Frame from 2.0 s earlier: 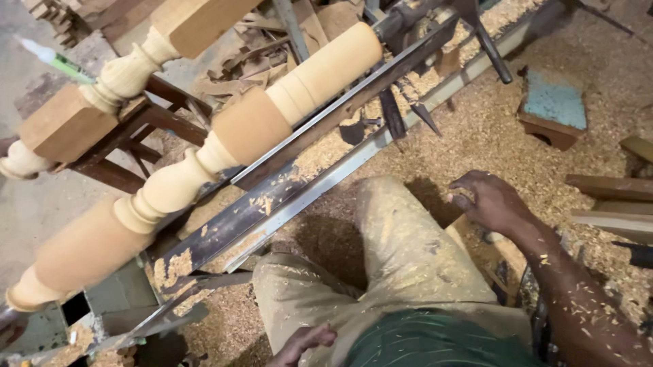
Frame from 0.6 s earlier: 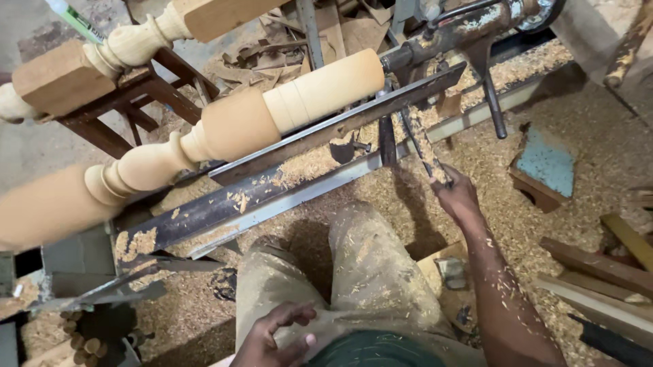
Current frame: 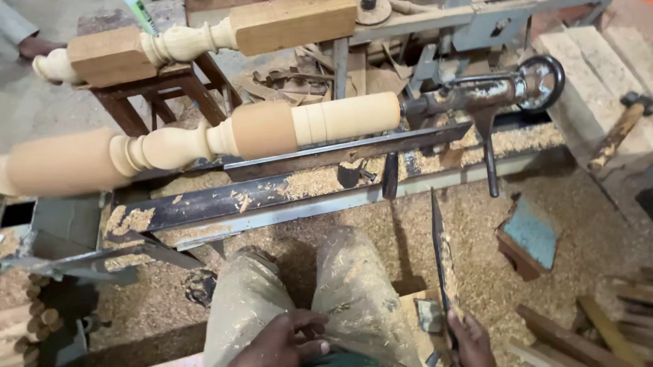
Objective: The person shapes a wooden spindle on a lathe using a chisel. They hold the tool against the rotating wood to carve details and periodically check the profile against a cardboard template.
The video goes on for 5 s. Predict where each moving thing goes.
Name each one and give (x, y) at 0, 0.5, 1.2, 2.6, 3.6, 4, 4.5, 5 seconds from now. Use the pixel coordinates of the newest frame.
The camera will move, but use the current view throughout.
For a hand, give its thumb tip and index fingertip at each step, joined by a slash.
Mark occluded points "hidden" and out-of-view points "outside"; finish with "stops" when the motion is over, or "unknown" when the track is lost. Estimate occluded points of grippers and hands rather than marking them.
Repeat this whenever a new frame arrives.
long metal chisel: (447, 273) (406, 262) (392, 254) (449, 272) (438, 286) (432, 280) (425, 287) (423, 277)
left hand: (324, 346)/(324, 325) (372, 187)/(389, 193) (356, 154)/(368, 159) (357, 232)/(345, 217) outside (213, 359)/(195, 326) outside outside
right hand: (449, 314)/(444, 322) (428, 313)/(424, 304) (398, 288)/(407, 249) (419, 287)/(417, 264) (457, 319)/(459, 309) (453, 321)/(456, 313) (445, 325)/(449, 320) (446, 314)/(445, 296)

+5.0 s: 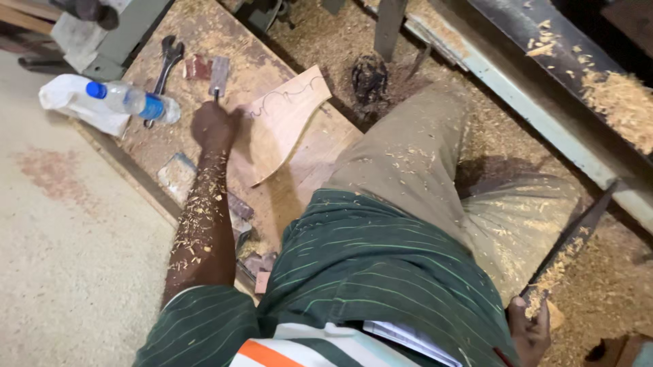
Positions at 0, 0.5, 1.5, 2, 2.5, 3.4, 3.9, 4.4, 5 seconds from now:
long metal chisel: (554, 267) (582, 275) outside (642, 274) (613, 262) (618, 266) (564, 286) (587, 263) (604, 242)
left hand: (244, 111)/(225, 121) (533, 178)/(534, 161) (581, 94)/(588, 114) outside/(649, 147) outside outside outside outside outside
right hand: (517, 300)/(531, 292) (524, 308)/(544, 297) (641, 335)/outside (600, 311)/(650, 291) (613, 313)/(643, 292) (618, 314)/(647, 292) (532, 329)/(557, 310) (558, 312)/(586, 286) (599, 288)/(647, 265)

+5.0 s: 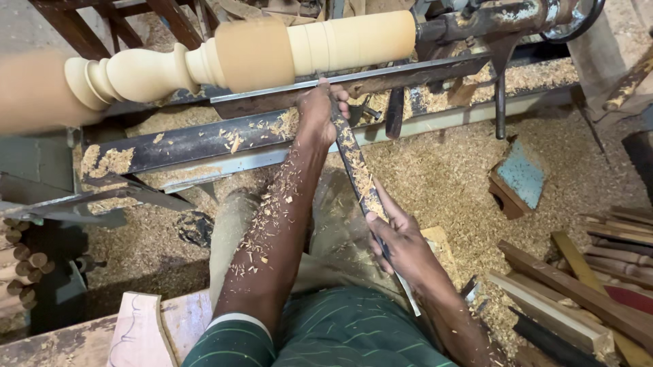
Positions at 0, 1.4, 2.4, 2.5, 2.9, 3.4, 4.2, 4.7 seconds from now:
left hand: (322, 81)/(338, 88) (324, 82)/(338, 90) (337, 79)/(348, 84) (339, 79)/(351, 86) (340, 78)/(352, 87) (343, 84)/(351, 84) (334, 82)/(347, 90) (332, 79)/(342, 86)

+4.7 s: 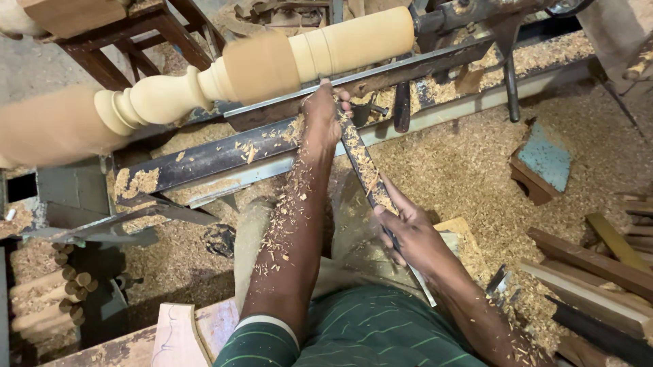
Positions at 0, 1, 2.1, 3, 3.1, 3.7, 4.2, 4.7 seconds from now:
long metal chisel: (367, 175) (387, 187) (391, 220) (417, 209) (421, 207) (424, 207) (409, 201) (385, 171)
pinkish curved cardboard template: (178, 337) (178, 337) (160, 337) (275, 173) (288, 163) (290, 146) (279, 148) (279, 148)
left hand: (325, 80)/(335, 85) (337, 91)/(353, 96) (215, 317)/(172, 304) (323, 192)/(312, 141) (330, 180)/(321, 131) (333, 171)/(311, 135) (341, 213)/(330, 192) (346, 93)/(365, 101)
right hand: (374, 213)/(382, 174) (395, 220)/(398, 183) (411, 242)/(426, 270) (433, 225)/(441, 255) (436, 226)/(442, 254) (436, 225)/(439, 251) (425, 223)/(431, 249) (406, 211)/(398, 203)

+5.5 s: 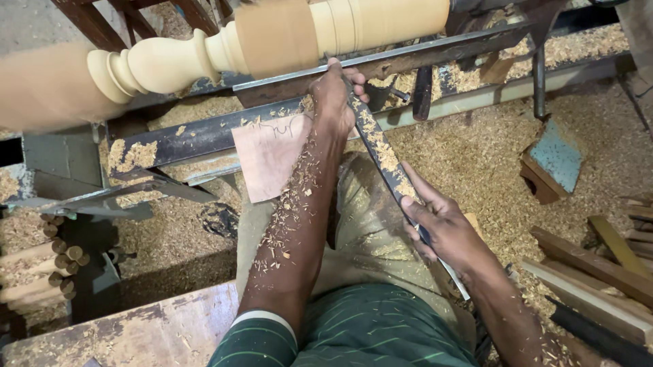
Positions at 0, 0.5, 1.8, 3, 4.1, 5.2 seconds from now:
long metal chisel: (389, 165) (388, 162) (368, 170) (375, 176) (383, 173) (386, 171)
left hand: (332, 59)/(353, 70) (333, 59)/(353, 69) (342, 48)/(364, 66) (347, 47)/(367, 69) (349, 47)/(357, 52) (340, 49)/(359, 64)
right hand: (402, 202)/(404, 161) (402, 202)/(402, 162) (372, 214)/(386, 172) (377, 218)/(391, 177) (387, 216)/(399, 171) (399, 212)/(409, 170)

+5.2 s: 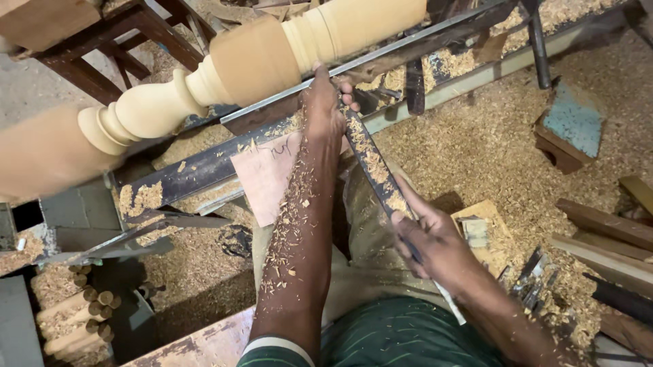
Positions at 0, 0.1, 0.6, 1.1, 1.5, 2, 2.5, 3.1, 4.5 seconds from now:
long metal chisel: (380, 178) (376, 178) (373, 180) (372, 181) (382, 179) (403, 165) (380, 181) (415, 167) (406, 184)
left hand: (316, 64)/(339, 75) (316, 62)/(339, 74) (326, 61)/(336, 68) (327, 63)/(337, 64) (322, 63)/(334, 69) (312, 68)/(331, 74) (319, 67)/(340, 77) (310, 76)/(330, 84) (316, 80)/(339, 87)
right hand: (394, 221)/(400, 175) (389, 222)/(396, 178) (383, 230)/(392, 180) (379, 230)/(389, 182) (392, 222)/(394, 172) (429, 198)/(422, 155) (398, 225)/(402, 180) (444, 198)/(438, 163) (432, 221)/(425, 179)

